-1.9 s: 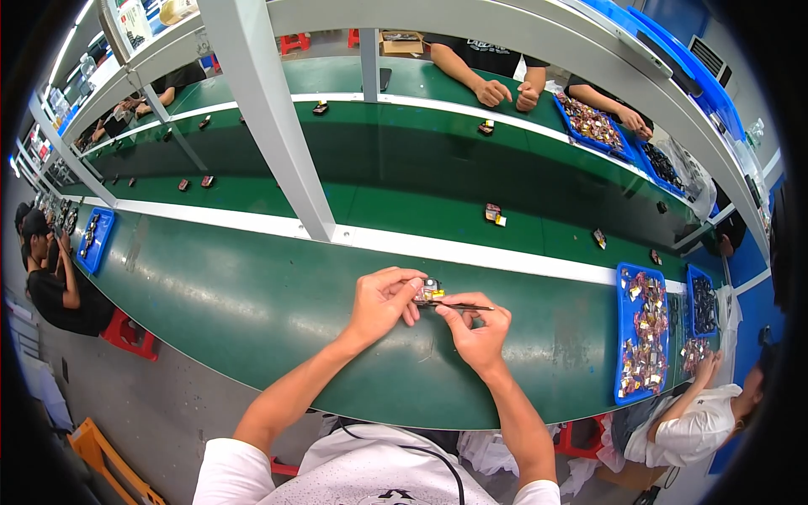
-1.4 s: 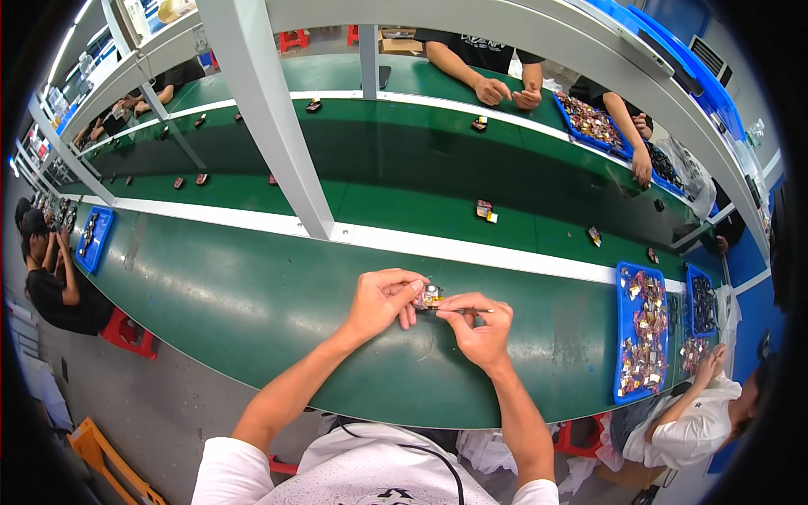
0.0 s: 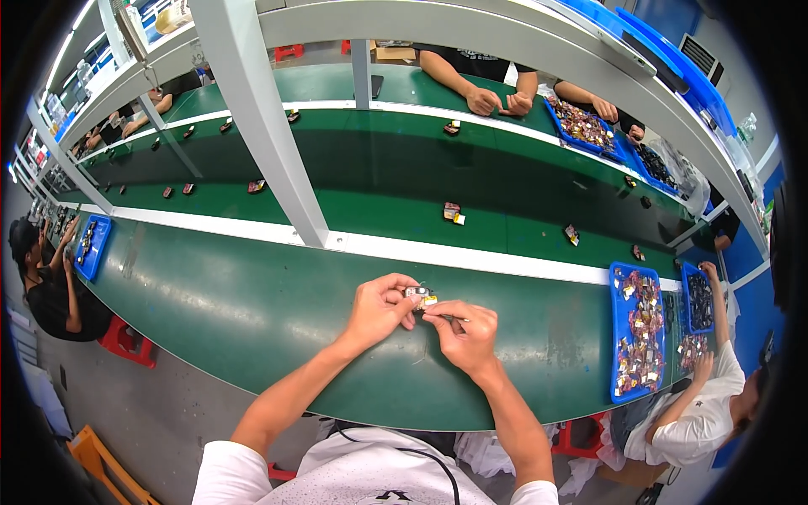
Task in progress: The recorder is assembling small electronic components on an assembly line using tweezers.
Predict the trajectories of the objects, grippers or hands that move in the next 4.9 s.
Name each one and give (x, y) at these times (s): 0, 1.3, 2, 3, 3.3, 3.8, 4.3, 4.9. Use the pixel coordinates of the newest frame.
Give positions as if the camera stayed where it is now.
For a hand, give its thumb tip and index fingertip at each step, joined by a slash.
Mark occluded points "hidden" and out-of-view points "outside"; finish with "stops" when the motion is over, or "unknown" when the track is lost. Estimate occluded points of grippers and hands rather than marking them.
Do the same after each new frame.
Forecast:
black tweezers: (448, 318) (449, 303) (463, 289) (454, 297) (454, 297) (457, 293) (458, 294) (457, 303)
small electronic module with yellow-taped battery: (422, 298) (357, 197) stops
small electronic module with yellow-taped battery: (453, 213) (427, 215) (412, 286) (421, 293) stops
left hand: (416, 297)/(418, 288) (422, 203)/(422, 197) (400, 276)/(403, 271) (409, 287)/(410, 279) (410, 288)/(411, 280) (413, 293)/(415, 284) stops
right hand: (430, 313)/(433, 312) (438, 298)/(444, 296) (446, 293)/(451, 287) (437, 299)/(442, 293) stops

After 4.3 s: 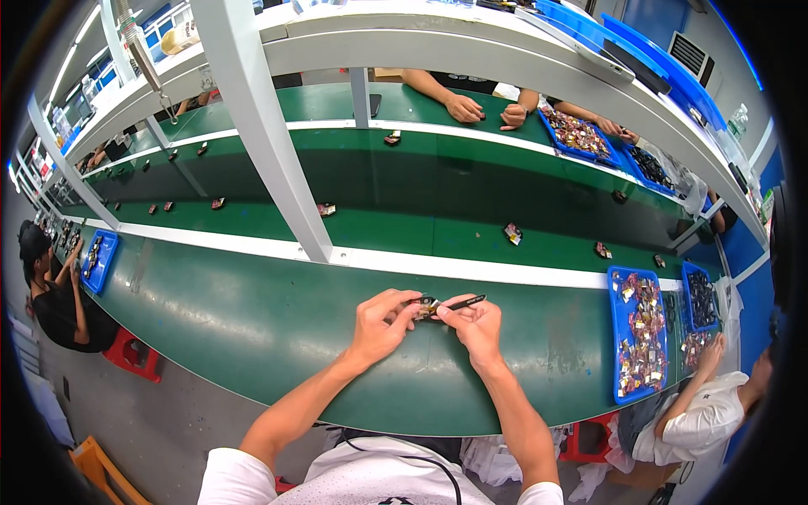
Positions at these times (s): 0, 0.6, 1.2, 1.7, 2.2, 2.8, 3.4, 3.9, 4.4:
black tweezers: (458, 304) (457, 312) (458, 312) (456, 318) (452, 331) (458, 306) (442, 321) (441, 320) (444, 312)
small electronic module with yellow-taped battery: (427, 308) (427, 307) (428, 306) (428, 305) (426, 307) (387, 223) (342, 210) stops
small electronic module with yellow-taped battery: (513, 234) (513, 234) (513, 234) (513, 234) (513, 234) (513, 234) (473, 231) (460, 247) (448, 272)
left hand: (415, 305)/(418, 295) (413, 300)/(421, 295) (413, 300)/(419, 293) (413, 301)/(419, 292) (417, 310)/(420, 296) (388, 232)/(385, 226) (456, 219)/(454, 218) (439, 238)/(430, 233) (422, 259)/(420, 260)
right hand: (441, 311)/(442, 305) (438, 313)/(441, 309) (439, 313)/(443, 309) (435, 317)/(440, 312) (433, 323)/(434, 324) (445, 307)/(450, 301) (431, 315)/(435, 311) stops

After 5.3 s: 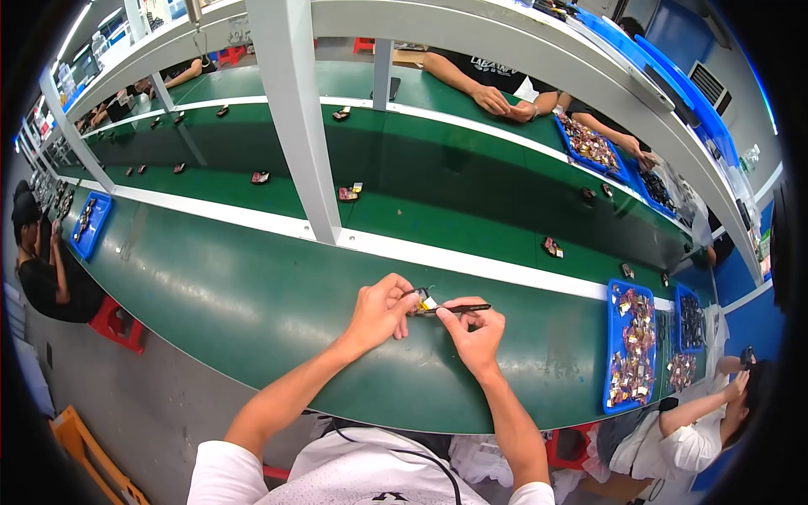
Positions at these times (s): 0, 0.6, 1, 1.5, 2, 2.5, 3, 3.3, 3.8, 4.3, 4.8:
black tweezers: (460, 308) (457, 308) (461, 306) (460, 306) (461, 315) (456, 317) (457, 314) (451, 320) (438, 327) (434, 332) (442, 318)
small electronic module with yellow-taped battery: (424, 302) (422, 301) (425, 301) (421, 304) (427, 310) (427, 307) (425, 307) (426, 307) (446, 307) (468, 314) (446, 264)
left hand: (415, 297)/(411, 297) (417, 298)/(414, 295) (420, 299)/(417, 296) (419, 299)/(419, 297) (419, 296)/(428, 300) (418, 295)/(428, 295) (416, 296)/(424, 296) (416, 298)/(423, 297) (413, 302)/(419, 295) (412, 307)/(417, 297) (394, 249)/(396, 240)
right hand: (441, 309)/(446, 305) (441, 309)/(445, 304) (444, 307)/(448, 301) (443, 309)/(447, 304) (441, 314)/(445, 310) (438, 315)/(443, 311) (438, 315)/(443, 309) (434, 320)/(439, 315) (429, 322)/(430, 321) (424, 328)/(424, 326) (433, 313)/(438, 310)

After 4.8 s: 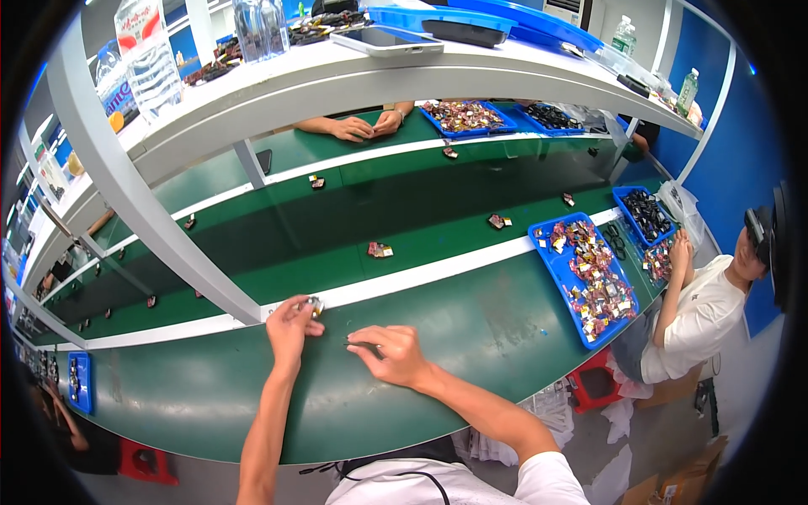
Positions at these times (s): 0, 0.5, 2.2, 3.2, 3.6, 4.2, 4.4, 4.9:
black tweezers: (366, 346) (359, 348) hidden (343, 346) (343, 346) (352, 347) (354, 348) (377, 323)
small electronic module with yellow-taped battery: (311, 307) (309, 236) (258, 271) stops
small electronic module with yellow-taped battery: (380, 250) (380, 250) (353, 322) (354, 324) (352, 324) (334, 318) (320, 314) (308, 327)
left hand: (310, 305)/(310, 296) (313, 237)/(304, 228) (307, 320)/(305, 318) (306, 322)/(305, 318) (305, 322)/(304, 319) (300, 321)/(299, 316) (297, 318)/(295, 309) (322, 328)/(323, 323)

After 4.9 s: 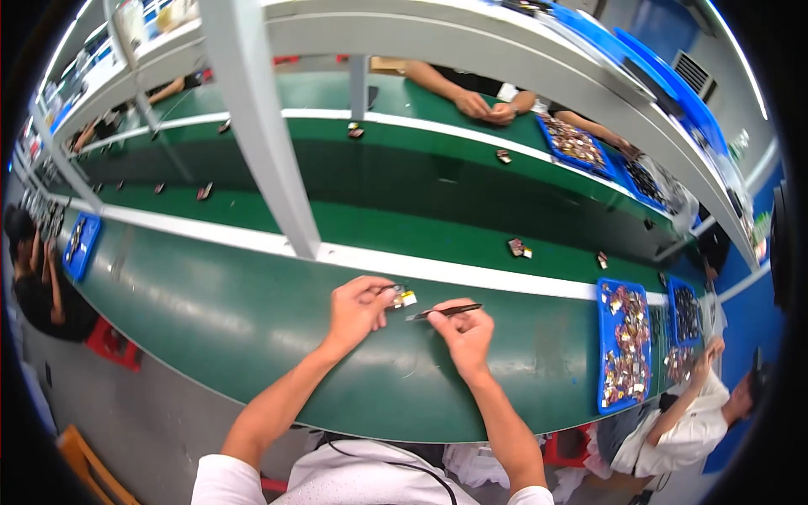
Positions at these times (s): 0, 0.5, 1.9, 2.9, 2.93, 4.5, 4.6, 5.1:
black tweezers: (448, 311) (446, 315) (451, 311) (449, 322) (450, 322) (440, 325) (439, 326) (446, 325)
small electronic module with yellow-taped battery: (401, 297) (409, 306) (419, 311) (418, 315) (419, 315) (413, 311) (414, 312) (418, 316)
left hand: (391, 293)/(392, 287) (399, 301)/(403, 295) (411, 307)/(412, 302) (407, 307)/(415, 304) (408, 307)/(415, 303) (404, 301)/(409, 298) (404, 301)/(409, 298) (408, 305)/(413, 304)

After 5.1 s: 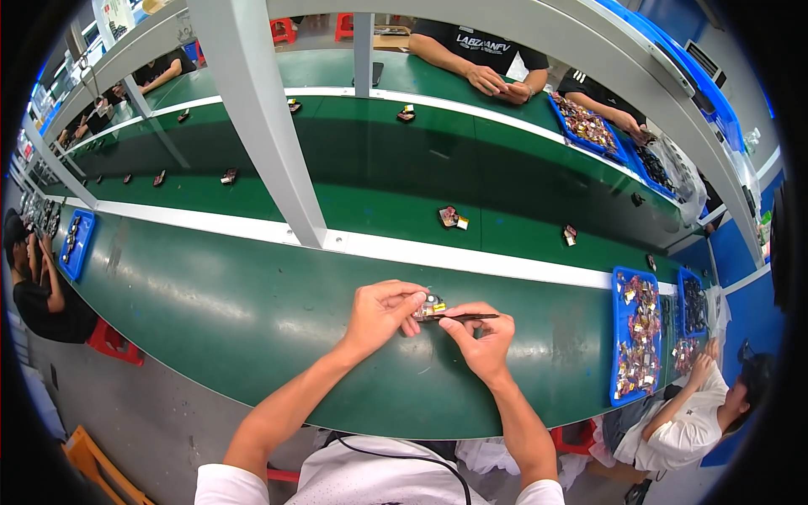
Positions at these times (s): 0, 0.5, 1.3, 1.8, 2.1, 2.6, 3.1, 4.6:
black tweezers: (462, 317) (457, 323) (463, 330) (449, 330) (470, 314) (456, 316) (443, 315) (473, 305)
small electronic module with yellow-taped battery: (431, 307) (432, 312) (442, 314) (435, 313) (411, 236) (400, 179) hidden (334, 184)
small electronic module with yellow-taped battery: (452, 218) (452, 218) (452, 218) (452, 218) (452, 218) (452, 218) (430, 229) (467, 313)
left hand: (420, 295)/(425, 294) (420, 297)/(424, 298) (427, 306)/(431, 296) (419, 303)/(422, 295) (395, 228)/(394, 226) (400, 185)/(393, 183) (377, 198)/(371, 197) (423, 295)/(425, 283)
right hand: (443, 318)/(449, 310) (438, 326)/(444, 316) (443, 324)/(447, 323) (435, 324)/(435, 324) (453, 309)/(461, 306) (445, 310)/(453, 308) (432, 311)/(439, 306) (454, 305)/(460, 301)

